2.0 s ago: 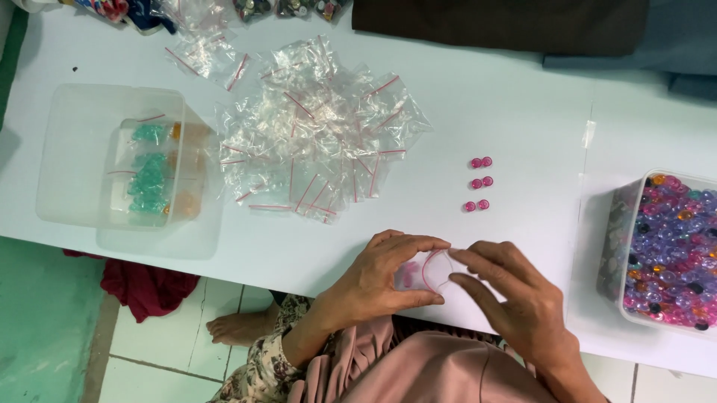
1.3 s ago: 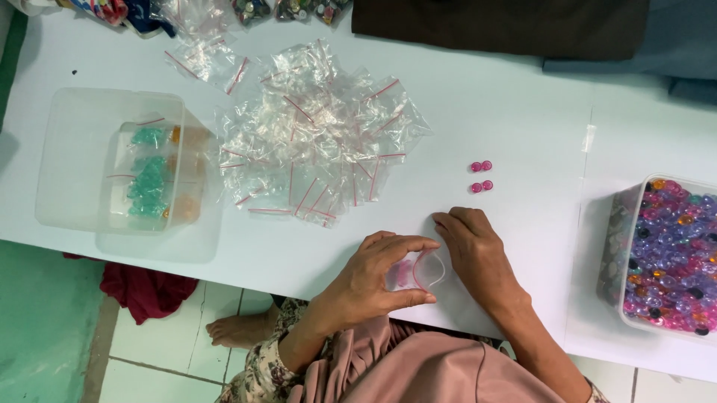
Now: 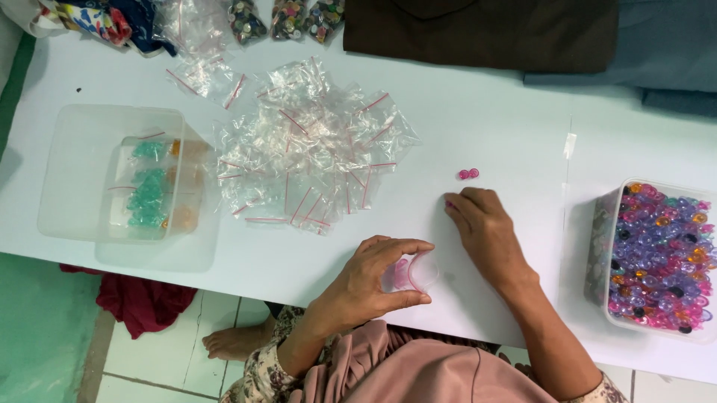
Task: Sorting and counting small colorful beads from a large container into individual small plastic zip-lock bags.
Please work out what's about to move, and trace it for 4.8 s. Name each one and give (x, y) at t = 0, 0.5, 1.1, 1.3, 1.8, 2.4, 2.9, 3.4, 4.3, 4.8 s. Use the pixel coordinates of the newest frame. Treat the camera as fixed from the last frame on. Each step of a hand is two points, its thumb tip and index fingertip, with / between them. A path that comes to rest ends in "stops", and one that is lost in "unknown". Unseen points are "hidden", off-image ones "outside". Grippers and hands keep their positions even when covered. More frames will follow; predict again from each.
small clear zip-lock bag with pink beads: (410, 272) (407, 272) (409, 257) (411, 226) (445, 192) (439, 184) (464, 167) (471, 176) (474, 173) (477, 171)
pair of pink beads: (450, 206) (449, 235) hidden hidden hidden hidden hidden hidden hidden hidden
pair of pink beads: (468, 174) (468, 174) (468, 174) (475, 171) (496, 164) hidden hidden hidden hidden hidden
left hand: (428, 302)/(430, 249) (426, 302)/(427, 249) (427, 286)/(427, 228) (430, 254)/(430, 195) (455, 207)/(471, 161) (433, 164)/(459, 149) (456, 200)/(463, 161) (462, 202)/(467, 161) (453, 175)/(452, 184) (456, 174)/(455, 183)
right hand: (451, 209)/(450, 197) (449, 241)/(444, 227) (483, 181)/(485, 160) (447, 182)/(446, 172) (496, 170)/(498, 153) (446, 188)/(459, 159) (457, 170)/(463, 178) (469, 171)/(468, 175) (473, 177)/(471, 191) (483, 166)/(471, 181)

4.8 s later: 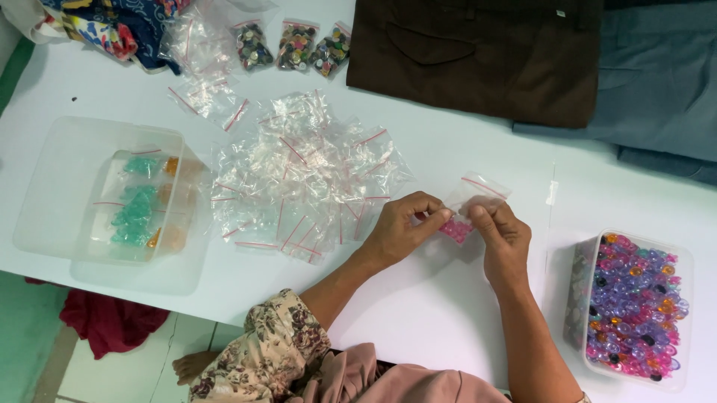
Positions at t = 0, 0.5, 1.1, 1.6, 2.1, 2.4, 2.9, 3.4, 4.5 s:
small clear zip-lock bag with pink beads: (468, 210) (467, 206) (463, 205) (463, 205) (467, 209) (468, 210) (463, 218) (467, 217) (455, 200)
left hand: (449, 213)/(447, 220) (448, 208)/(447, 209) (450, 217)/(451, 216) (446, 215)/(445, 213) (450, 221)/(451, 219) (450, 220)/(451, 219) (455, 224)/(452, 223) (459, 228)/(453, 227) (449, 211)/(445, 211)
right hand: (475, 206)/(462, 219) (449, 214)/(446, 215) (461, 211)/(460, 216) (462, 212)/(458, 217) (460, 214)/(460, 217) (458, 217)/(461, 214) (464, 218)/(468, 215) (467, 215)/(470, 213) (458, 220)/(461, 210)

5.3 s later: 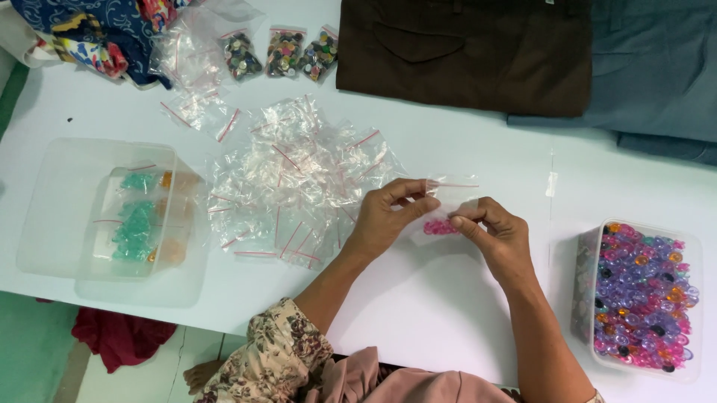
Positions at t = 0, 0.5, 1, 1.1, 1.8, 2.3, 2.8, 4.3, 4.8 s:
small clear zip-lock bag with pink beads: (449, 206) (448, 202) (455, 210) (457, 217) (456, 224) (450, 226) (416, 238) (111, 196) (132, 179)
left hand: (436, 203)/(434, 188) (444, 212)/(445, 205) (454, 224)/(453, 219) (455, 229)/(453, 225) (449, 225)/(447, 222) (448, 224)/(445, 223) (414, 260)/(415, 244) (94, 228)/(108, 217) (123, 212)/(133, 211)
right hand: (452, 220)/(452, 223) (462, 218)/(463, 207) (478, 213)/(475, 203) (473, 216)/(471, 209) (466, 218)/(464, 221) (465, 219)/(464, 219) (435, 236)/(437, 242) (86, 184)/(77, 184) (137, 173)/(140, 177)

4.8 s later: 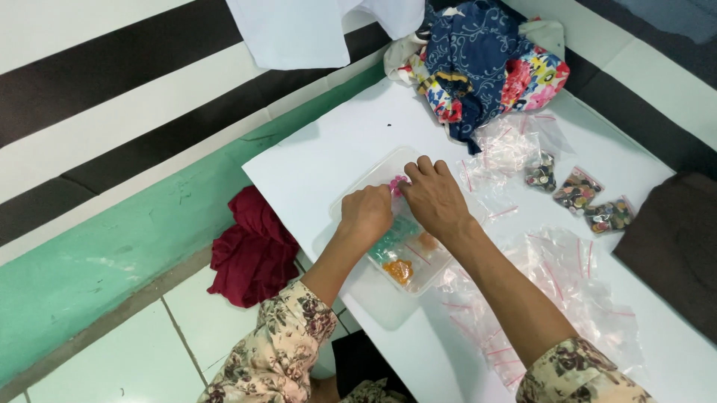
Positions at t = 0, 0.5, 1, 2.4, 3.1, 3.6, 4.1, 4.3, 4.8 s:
small clear zip-lock bag with pink beads: (398, 187) (422, 195) (419, 202) stops
left hand: (379, 206)/(380, 208) (413, 208)/(413, 189) outside outside outside outside outside outside outside
right hand: (412, 189)/(409, 192) (469, 228)/(460, 214) outside outside outside outside outside outside outside

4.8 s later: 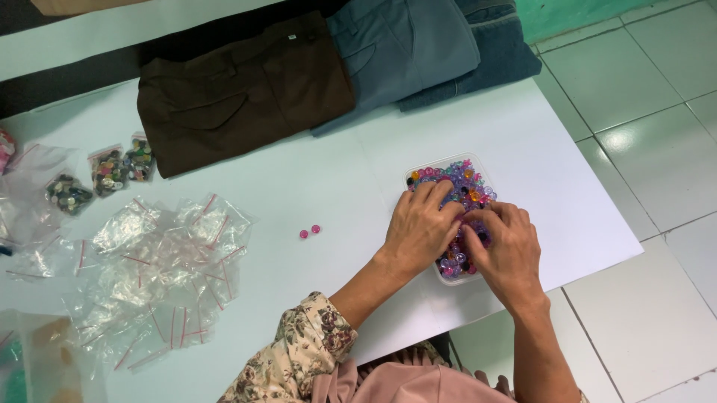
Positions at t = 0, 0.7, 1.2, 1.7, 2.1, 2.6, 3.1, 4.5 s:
pink bead: hidden (317, 259) (308, 255) (302, 254) stops
pink bead: hidden (333, 255) (318, 250) (315, 253) stops
pink bead: hidden hidden hidden hidden hidden hidden (346, 276) (304, 277)
pink bead: hidden hidden hidden hidden hidden hidden (364, 282) (310, 270)
left hand: (455, 221)/(456, 209) (320, 263)/(313, 255) (312, 258)/(308, 248) (375, 252)/(377, 243) (441, 254)/(441, 249) (436, 248)/(437, 246) (348, 277)/(346, 271) (434, 285)/(431, 276)
right hand: (467, 227)/(471, 221) (337, 256)/(334, 247) (326, 253)/(322, 244) (396, 272)/(389, 261) (482, 242)/(480, 234) (471, 240)/(472, 236) (377, 284)/(370, 274) (458, 299)/(455, 279)

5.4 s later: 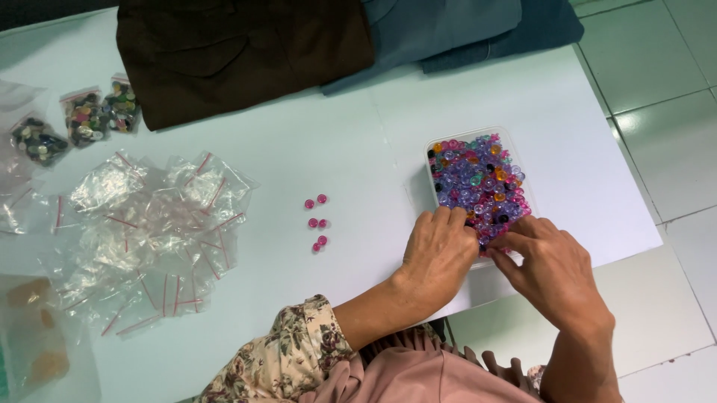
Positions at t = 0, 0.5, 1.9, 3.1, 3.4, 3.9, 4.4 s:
pink bead: hidden (350, 189) (302, 183) stops
pink bead: hidden (375, 206) (309, 180) stops
pink bead: hidden hidden hidden (385, 261) (324, 277) hidden hidden
pink bead: hidden hidden hidden (423, 263) (337, 274) (312, 282) (310, 279)
left hand: (448, 251)/(458, 255) (349, 197)/(342, 189) (481, 236)/(477, 236) (382, 265)/(378, 257) (322, 280)/(318, 273) (314, 284)/(308, 270) (171, 327)/(170, 319)
right hand: (493, 253)/(496, 248) (378, 208)/(380, 202) (510, 244)/(506, 229) (430, 267)/(429, 252) (347, 277)/(342, 262) (331, 278)/(326, 257) (207, 294)/(203, 287)

